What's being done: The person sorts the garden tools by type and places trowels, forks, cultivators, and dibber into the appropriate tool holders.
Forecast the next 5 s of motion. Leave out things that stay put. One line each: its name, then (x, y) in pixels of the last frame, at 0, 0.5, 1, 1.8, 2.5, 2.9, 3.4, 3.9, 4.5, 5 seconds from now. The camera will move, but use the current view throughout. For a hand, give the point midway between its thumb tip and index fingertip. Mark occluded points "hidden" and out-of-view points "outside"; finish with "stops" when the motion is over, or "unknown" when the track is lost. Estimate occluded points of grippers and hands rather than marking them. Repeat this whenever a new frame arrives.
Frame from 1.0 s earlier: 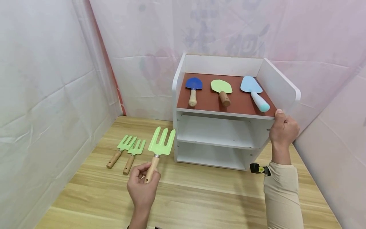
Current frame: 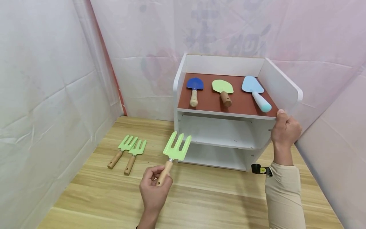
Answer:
green garden fork with wooden handle: (172, 158) (176, 156) (181, 147) (187, 134) (188, 130) stops
left hand: (169, 174) (174, 172) (180, 161) (188, 147) (191, 142) (194, 142) (193, 141) (193, 140) (194, 143) (188, 150)

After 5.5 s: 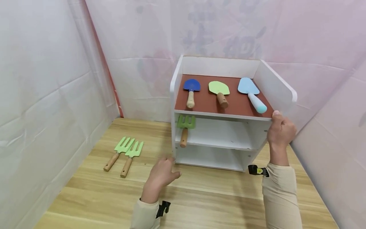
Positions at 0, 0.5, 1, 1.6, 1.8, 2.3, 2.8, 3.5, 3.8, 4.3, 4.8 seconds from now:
left hand: (180, 169) (172, 170) (160, 167) (147, 168) (143, 168) (134, 164) (129, 167) (127, 169) (130, 166) (131, 162) (133, 166)

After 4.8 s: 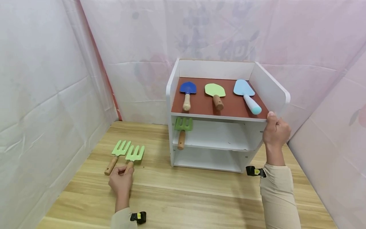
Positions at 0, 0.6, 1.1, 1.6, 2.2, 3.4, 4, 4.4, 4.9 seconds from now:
green garden fork with wooden handle: (132, 160) (138, 165) (140, 165) (142, 164) (150, 162) (166, 160) (177, 153) (189, 148) (204, 144)
left hand: (131, 168) (136, 175) (136, 177) (137, 179) (145, 179) (160, 178) (173, 168) (186, 161) (204, 156)

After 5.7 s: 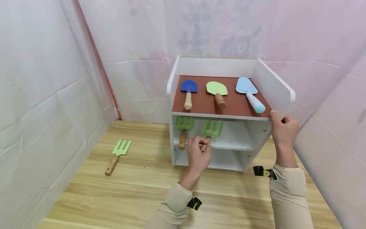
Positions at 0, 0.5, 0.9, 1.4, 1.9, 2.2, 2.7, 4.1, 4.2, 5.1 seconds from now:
left hand: (212, 147) (216, 143) (219, 142) (223, 145) (222, 142) (222, 143) (223, 143) (191, 169) (188, 169) (159, 168)
right hand: (281, 119) (286, 114) (287, 109) (282, 109) (281, 109) (282, 110) (283, 112) stops

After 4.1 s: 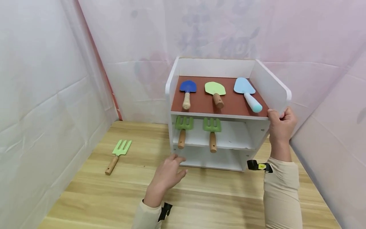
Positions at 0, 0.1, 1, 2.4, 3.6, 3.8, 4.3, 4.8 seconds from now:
left hand: (190, 167) (187, 168) (159, 167) (124, 165) (115, 165) (114, 165) (116, 164) (119, 159)

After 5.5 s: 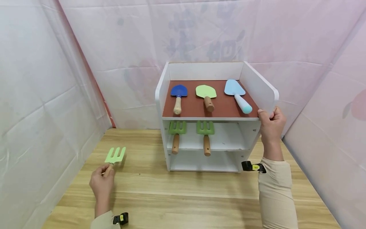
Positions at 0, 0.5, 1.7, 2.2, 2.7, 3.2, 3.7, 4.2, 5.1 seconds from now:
green garden fork with wooden handle: (113, 162) (120, 166) (129, 165) (133, 168) (146, 170) (160, 168) (173, 162) (184, 153) (203, 148)
left hand: (111, 169) (117, 174) (125, 178) (129, 183) (142, 187) (157, 184) (171, 177) (183, 167) (205, 158)

